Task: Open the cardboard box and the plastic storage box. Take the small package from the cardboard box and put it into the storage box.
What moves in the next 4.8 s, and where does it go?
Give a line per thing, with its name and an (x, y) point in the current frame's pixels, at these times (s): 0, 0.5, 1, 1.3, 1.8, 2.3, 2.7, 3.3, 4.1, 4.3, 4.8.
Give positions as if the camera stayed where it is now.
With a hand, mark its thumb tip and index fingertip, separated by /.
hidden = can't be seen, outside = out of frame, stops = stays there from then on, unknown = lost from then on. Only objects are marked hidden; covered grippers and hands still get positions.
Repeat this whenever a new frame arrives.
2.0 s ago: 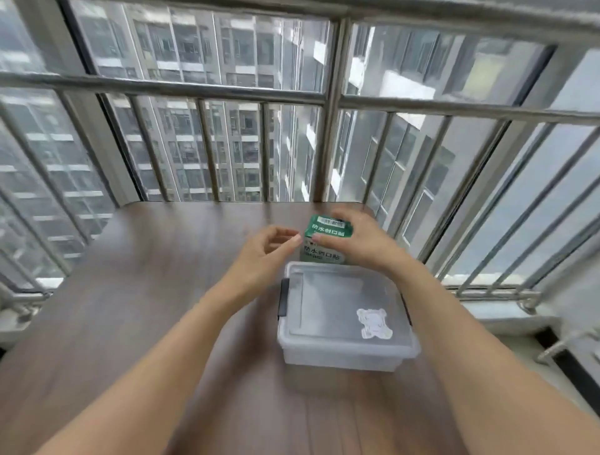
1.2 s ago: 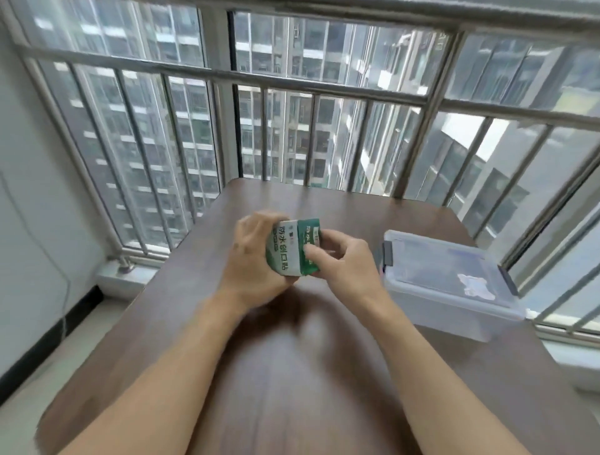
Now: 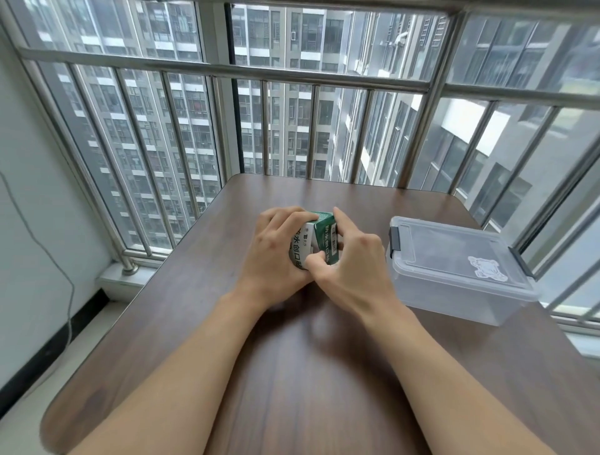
green and white cardboard box: (313, 240) (312, 241) (307, 238) (298, 225) (288, 236) (288, 236) (288, 236) (288, 236) (288, 236) (288, 236) (287, 248)
clear plastic storage box: (458, 280) (458, 280) (458, 280) (458, 280) (458, 280) (409, 283) (404, 284) (396, 281) stops
clear plastic lid with bear sticker: (459, 255) (459, 255) (459, 255) (459, 255) (459, 255) (419, 258) (415, 261) (456, 182) (431, 230) (423, 244) (423, 244)
left hand: (321, 256)/(316, 221) (324, 258)/(315, 219) (317, 254)/(307, 215) (319, 240)/(286, 209) (318, 218)/(289, 202) (352, 233)/(348, 255) (361, 212)/(352, 227) (390, 312)/(363, 229) (301, 223)/(234, 169) (295, 229)/(258, 179) (264, 203)/(277, 201)
right hand: (315, 253)/(335, 202) (325, 248)/(331, 198) (314, 235)/(310, 215) (353, 217)/(358, 197) (478, 222)/(496, 223) (473, 247)/(485, 279) (455, 236)/(467, 204) (445, 189)/(457, 172) (328, 212)/(320, 209) (275, 219)/(280, 206) (313, 207)/(304, 209)

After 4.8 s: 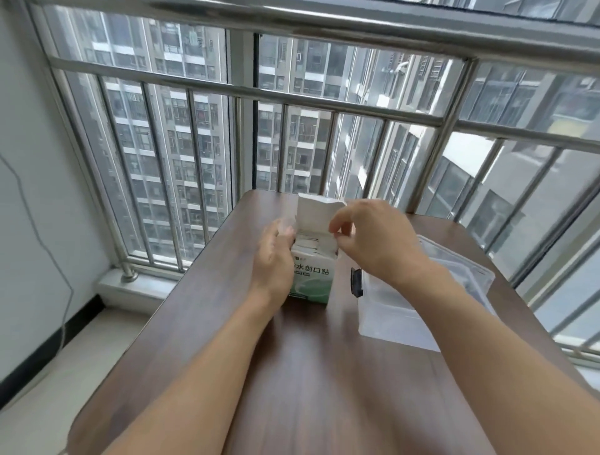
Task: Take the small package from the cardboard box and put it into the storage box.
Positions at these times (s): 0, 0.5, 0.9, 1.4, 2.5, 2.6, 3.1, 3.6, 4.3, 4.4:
bunch of white and green bandage packets: hidden hidden hidden hidden hidden hidden (323, 236) (329, 215) stops
left hand: (290, 222)/(302, 221) (299, 243)/(304, 226) (301, 241)/(302, 227) (306, 238)/(304, 225) (301, 238)/(301, 225) (300, 239)/(301, 225) (305, 237)/(301, 224) (312, 231)/(298, 219) (319, 206)/(319, 209) (321, 201)/(319, 206)
right hand: (338, 229)/(329, 231) (328, 225)/(319, 230) (329, 228)/(318, 231) (325, 229)/(313, 235) (314, 238)/(311, 241) (315, 236)/(308, 242) (317, 220)/(325, 227) (339, 186)/(341, 196) (341, 189)/(336, 192) (344, 185)/(336, 182)

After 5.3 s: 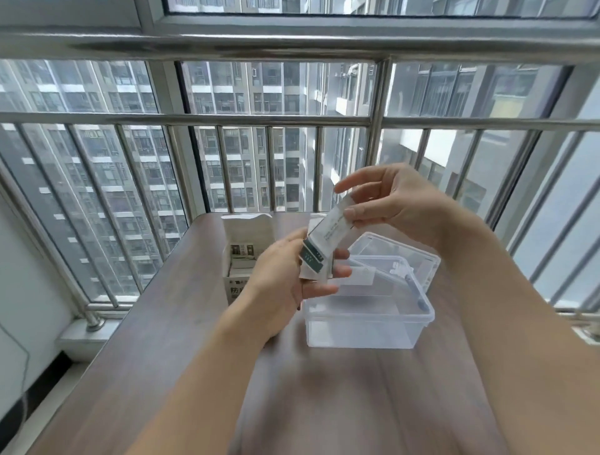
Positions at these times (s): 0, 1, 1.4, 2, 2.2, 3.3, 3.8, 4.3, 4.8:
bunch of white and green bandage packets: (325, 240) (341, 240) (344, 238) (350, 241) (343, 243) (370, 239) (370, 230) (338, 285) (327, 322)
left hand: (311, 239)/(336, 232) (345, 246)/(350, 230) (343, 241)/(350, 239) (341, 234)/(365, 243) (356, 242)/(364, 238) (382, 252)/(383, 270) (377, 245)/(370, 249) (301, 284)/(301, 275) (311, 296)/(311, 279)
right hand: (349, 219)/(338, 198) (353, 236)/(358, 233) (357, 238)/(355, 236) (376, 262)/(360, 248) (391, 260)/(364, 230) (377, 236)/(365, 241) (377, 228)/(362, 227) (337, 284)/(341, 282) (326, 302)/(341, 304)

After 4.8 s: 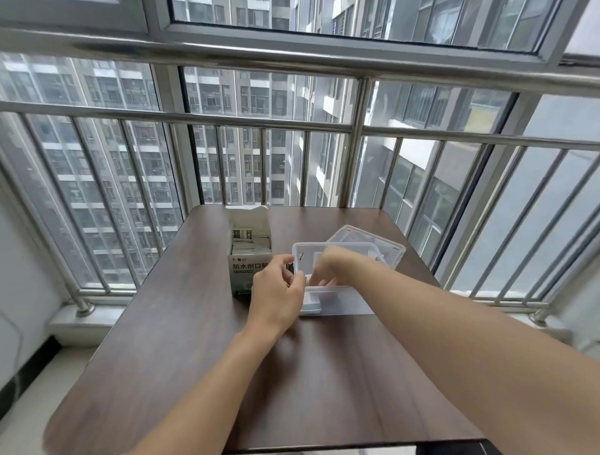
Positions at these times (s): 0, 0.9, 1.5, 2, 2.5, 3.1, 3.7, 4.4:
left hand: (298, 272)/(299, 259) (296, 268)/(296, 256) (247, 231)/(248, 228) (238, 235)/(225, 218) (236, 246)/(236, 228) (238, 247)/(240, 232) (241, 245)/(236, 234) (245, 246)/(237, 236)
right hand: (310, 279)/(322, 280) (316, 288)/(305, 277) (298, 236)/(300, 234) (259, 224)/(250, 219) (266, 237)/(254, 238) (265, 230)/(268, 234) (254, 241)/(259, 242) (260, 224)/(266, 231)

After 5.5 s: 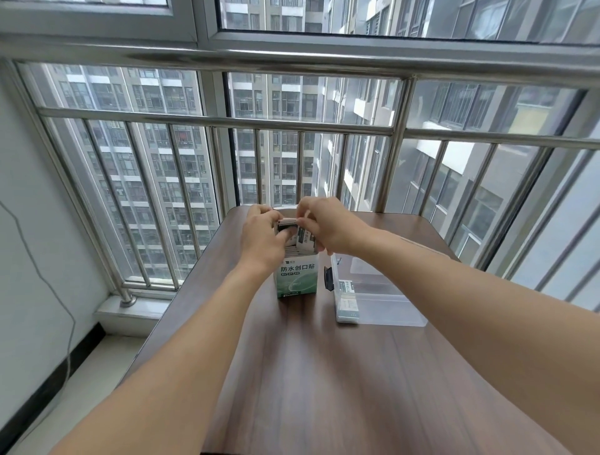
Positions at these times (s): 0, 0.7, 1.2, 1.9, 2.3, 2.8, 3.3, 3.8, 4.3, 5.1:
bunch of white and green bandage packets: (298, 234) (297, 231) (309, 204) (353, 229) (355, 240) (362, 245) (363, 251) (358, 254) (363, 246) (376, 253)
left hand: (294, 224)/(287, 228) (291, 221)/(285, 223) (282, 172)/(278, 178) (330, 211)/(338, 199) (347, 190)/(370, 215) (370, 244)/(385, 237) (351, 220)/(386, 233) (346, 223)/(367, 239) (348, 211)/(378, 239) (333, 227)/(335, 246)
right hand: (299, 218)/(300, 219) (313, 231)/(303, 209) (334, 203)/(332, 198) (373, 219)/(357, 206) (351, 228)/(339, 205) (354, 280)/(336, 186) (359, 284)/(341, 202) (349, 293)/(338, 205) (358, 227)/(352, 232) (372, 259)/(371, 259)

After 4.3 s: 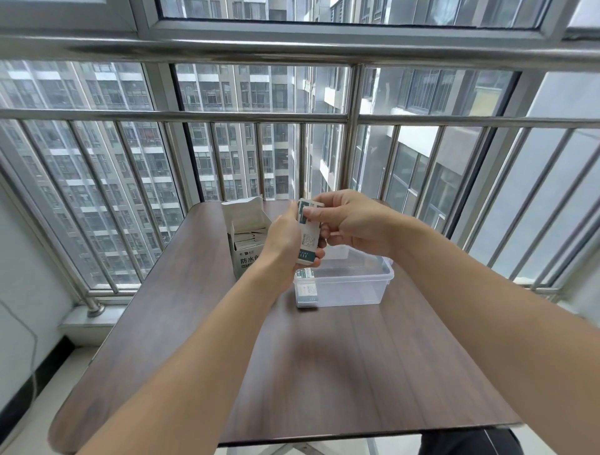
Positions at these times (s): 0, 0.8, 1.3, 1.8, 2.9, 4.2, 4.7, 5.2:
bunch of white and green bandage packets: (308, 232) (325, 238) (316, 269) (306, 275) stops
left hand: (295, 199)/(326, 225) (281, 216)/(286, 234) (282, 265)/(279, 255) (285, 267)/(293, 265) (284, 266)/(291, 267) (275, 262)/(275, 260) (250, 272)/(237, 235) (254, 278)/(244, 244)
right hand: (305, 214)/(300, 219) (324, 244)/(325, 245) (314, 274)/(318, 273) (305, 280)/(309, 283) (307, 280)/(307, 273) (314, 255)/(317, 254) (257, 229)/(254, 237) (254, 236)/(257, 243)

